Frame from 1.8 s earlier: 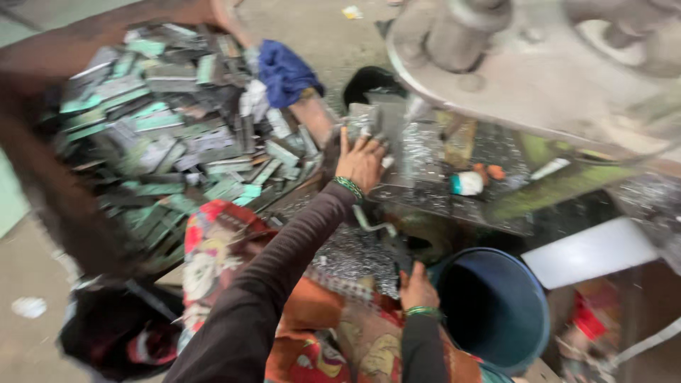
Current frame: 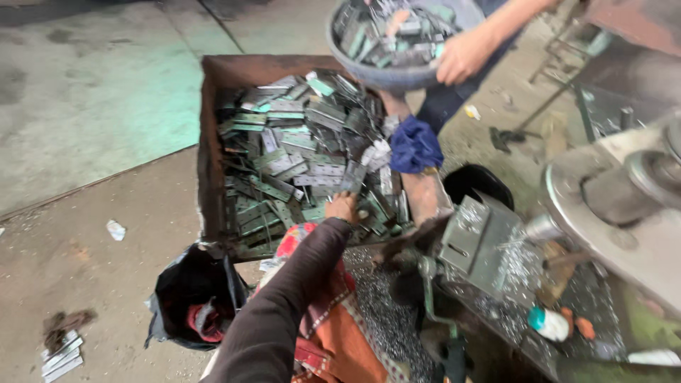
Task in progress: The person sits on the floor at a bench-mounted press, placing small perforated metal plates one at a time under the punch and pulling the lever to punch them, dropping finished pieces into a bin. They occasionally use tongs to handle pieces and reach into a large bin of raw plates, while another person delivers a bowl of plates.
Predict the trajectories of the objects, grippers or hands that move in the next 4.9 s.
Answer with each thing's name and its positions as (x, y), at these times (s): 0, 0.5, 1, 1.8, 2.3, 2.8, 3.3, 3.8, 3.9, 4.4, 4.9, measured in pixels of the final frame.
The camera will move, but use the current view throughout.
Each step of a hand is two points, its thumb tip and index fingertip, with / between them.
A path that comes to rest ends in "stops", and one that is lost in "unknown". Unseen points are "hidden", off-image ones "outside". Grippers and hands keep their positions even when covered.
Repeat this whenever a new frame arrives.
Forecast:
metal tongs: hidden hidden (254, 110) (420, 313) (429, 317) (430, 320) (429, 322) (425, 318) (425, 319) (412, 318) (414, 321)
left hand: (360, 209)/(357, 191) (268, 205)/(251, 194) (289, 151)/(288, 148) (340, 226)/(344, 209) (291, 226)/(290, 199) (307, 237)/(314, 217) (306, 237)/(315, 216) (303, 234)/(311, 214) (304, 236)/(312, 216) (297, 251)/(302, 235) (304, 238)/(312, 226)

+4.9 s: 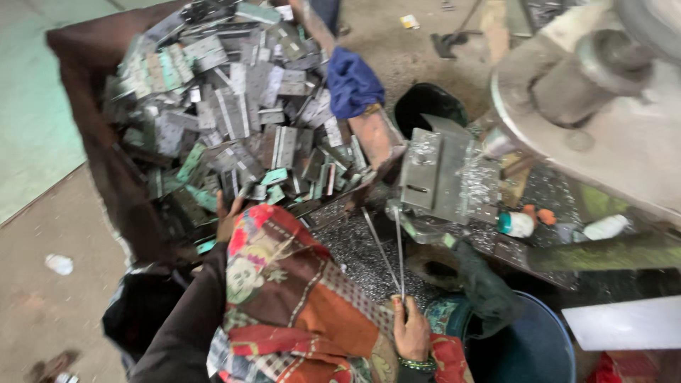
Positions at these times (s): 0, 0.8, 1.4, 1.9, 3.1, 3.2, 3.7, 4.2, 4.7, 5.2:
metal tongs: (392, 255) (396, 254) (390, 256) (392, 258) (193, 129) (141, 110) (115, 112) (161, 158) stops
press lever with cloth-wrapped grip: (473, 271) (473, 271) (473, 271) (473, 271) (473, 271) (473, 271) (473, 271) (473, 271) (473, 271) (465, 243)
perforated steel hinge: hidden (189, 163) (189, 163) (189, 163) (189, 163) (189, 163) (189, 163) (189, 163) (191, 167) (449, 191)
left hand: (261, 210)/(265, 196) (272, 154)/(267, 125) (306, 195)/(314, 154) (321, 182)/(338, 163) (234, 182)/(221, 159) (169, 163)/(153, 153) (152, 142)/(118, 131) (230, 181)/(198, 165) (212, 178)/(186, 168) (406, 186)/(433, 181)
right hand: (398, 302)/(398, 299) (401, 301)/(400, 297) (398, 301)/(398, 297) (399, 306)/(399, 301) (298, 288)/(301, 254) (310, 290)/(308, 265) (404, 291)/(402, 283) (398, 293)/(395, 286) (384, 288)/(382, 280) (454, 249)/(475, 254)

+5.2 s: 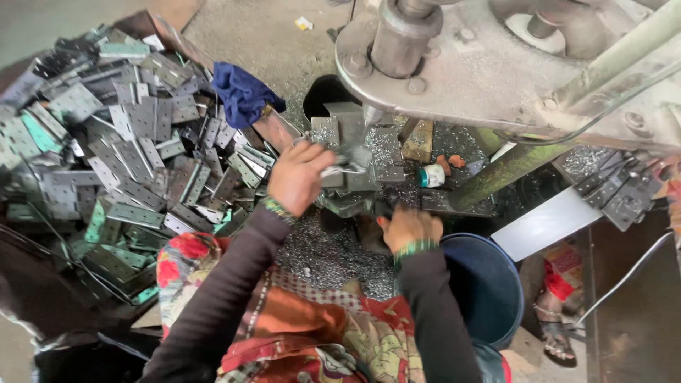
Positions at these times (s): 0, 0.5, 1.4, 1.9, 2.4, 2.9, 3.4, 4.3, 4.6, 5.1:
press lever with cloth-wrapped grip: (387, 207) (392, 242) (387, 234) (378, 254) (377, 257) (380, 254) (382, 252) (392, 244) (386, 250) (386, 250)
perforated steel hinge: (343, 165) (361, 162) (359, 172) (346, 179) (379, 219) (345, 166) (340, 169) (354, 150) (353, 147) (353, 139)
left hand: (315, 173)/(335, 161) (359, 182)/(355, 156) (358, 198)/(347, 166) (340, 203)/(343, 178) (353, 220)/(357, 206) (337, 204)/(342, 189) (342, 198)/(332, 169) (357, 180)/(352, 161) (351, 185)/(349, 166) (353, 164)/(352, 156)
right hand: (382, 216)/(403, 214) (387, 261)/(406, 255) (389, 248)/(406, 248) (381, 270)/(393, 255) (379, 271)/(392, 256) (384, 271)/(393, 257) (382, 268)/(396, 256) (397, 262)/(411, 254) (386, 276)/(401, 263) (388, 266)/(402, 258)

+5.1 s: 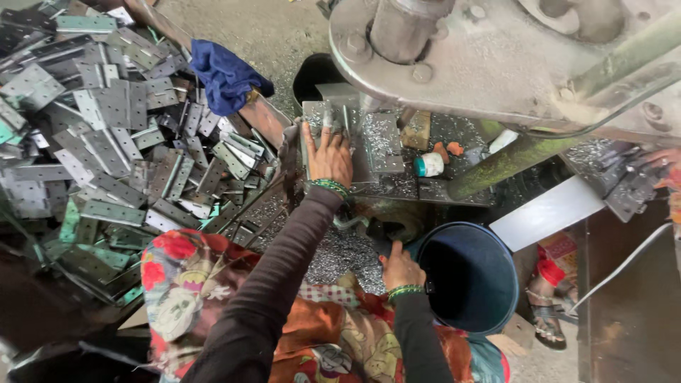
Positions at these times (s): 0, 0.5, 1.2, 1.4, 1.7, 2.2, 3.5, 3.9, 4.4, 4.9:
perforated steel hinge: (347, 123) (346, 125) (344, 118) (345, 122) (357, 167) (345, 134) (347, 146) (347, 141) (347, 138) (346, 132)
left hand: (347, 150)/(345, 141) (344, 155)/(341, 145) (341, 138)/(341, 117) (349, 158)/(341, 130) (341, 189)/(345, 172) (351, 163)/(348, 140) (350, 174)/(344, 153) (350, 169)/(345, 145) (345, 173)/(342, 153) (344, 172)/(342, 151)
right hand: (382, 254)/(396, 246) (378, 263)/(394, 252) (379, 269)/(393, 256) (387, 255)/(402, 247) (379, 251)/(395, 243) (370, 251)/(385, 239) (380, 260)/(395, 249) (392, 255)/(406, 246) (390, 258)/(404, 245) (385, 255)/(398, 244)

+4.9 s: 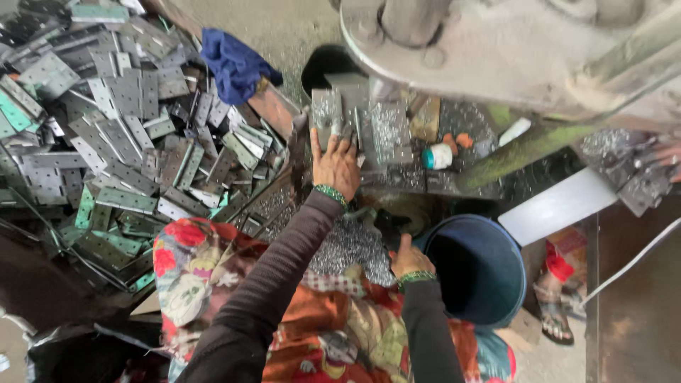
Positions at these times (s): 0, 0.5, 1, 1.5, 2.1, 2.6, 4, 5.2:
perforated steel hinge: (355, 123) (354, 118) (355, 105) hidden hidden hidden hidden hidden
perforated steel hinge: (188, 165) (188, 165) (188, 165) (188, 165) (187, 149) (184, 148) (357, 136) (356, 130)
left hand: (353, 163)/(351, 142) (352, 162)/(349, 144) (354, 139)/(352, 119) (364, 136)/(353, 115) (213, 160)/(181, 145) (202, 149)/(188, 146) (365, 161)/(352, 139) (355, 164)/(353, 143)

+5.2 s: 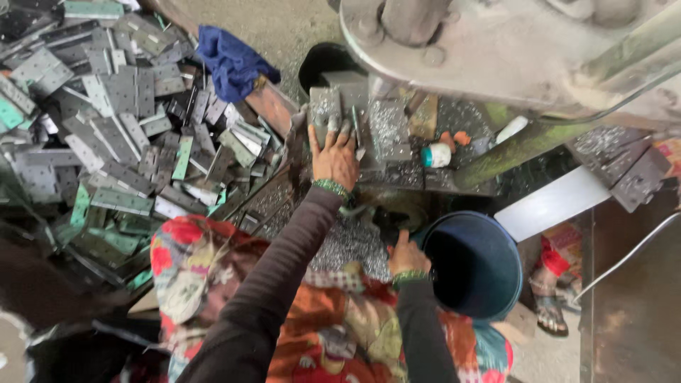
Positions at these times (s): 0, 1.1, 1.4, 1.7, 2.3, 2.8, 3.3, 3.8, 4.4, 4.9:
press lever with cloth-wrapped grip: (387, 228) (380, 233) (388, 224) (375, 237) (373, 229) (372, 230) (388, 216) (392, 223) (392, 222) (386, 227)
perforated steel hinge: (354, 128) (352, 117) (352, 110) (352, 107) (361, 165) (348, 128) (353, 134) stops
left hand: (353, 162)/(351, 141) (345, 139)/(347, 124) (344, 140)/(346, 123) (340, 129)/(343, 114) (337, 182)/(341, 166) (348, 157)/(348, 149) (352, 157)/(346, 140) (357, 167)/(352, 148) (354, 168)/(350, 153) (351, 166)/(350, 147)
right hand: (390, 248)/(403, 236) (383, 257)/(396, 244) (395, 250)/(407, 240) (380, 257)/(391, 239) (377, 251)/(389, 241) (375, 250)/(388, 234) (396, 240)/(410, 231) (395, 250)/(409, 236) (397, 248)/(410, 236) (391, 257)/(405, 241)

